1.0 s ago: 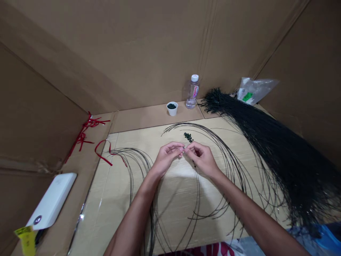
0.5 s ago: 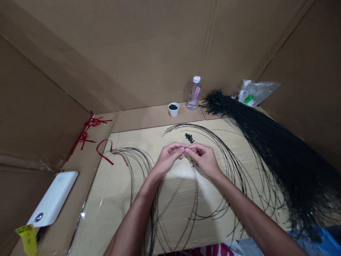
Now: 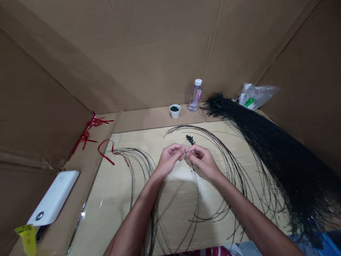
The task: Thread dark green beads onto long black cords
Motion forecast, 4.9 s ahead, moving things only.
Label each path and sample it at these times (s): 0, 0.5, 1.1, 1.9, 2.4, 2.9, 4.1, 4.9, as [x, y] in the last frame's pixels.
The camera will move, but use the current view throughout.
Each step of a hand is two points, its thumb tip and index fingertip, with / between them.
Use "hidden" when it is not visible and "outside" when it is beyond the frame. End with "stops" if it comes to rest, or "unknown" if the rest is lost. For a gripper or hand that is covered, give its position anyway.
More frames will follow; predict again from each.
left hand: [187, 149]/[186, 150] [181, 145]/[181, 146] [184, 147]/[186, 145] [184, 147]/[182, 146] [185, 148]/[184, 146] stops
right hand: [186, 152]/[188, 156] [188, 155]/[192, 162] [191, 149]/[192, 151] [192, 151]/[191, 153] [190, 155]/[190, 156] stops

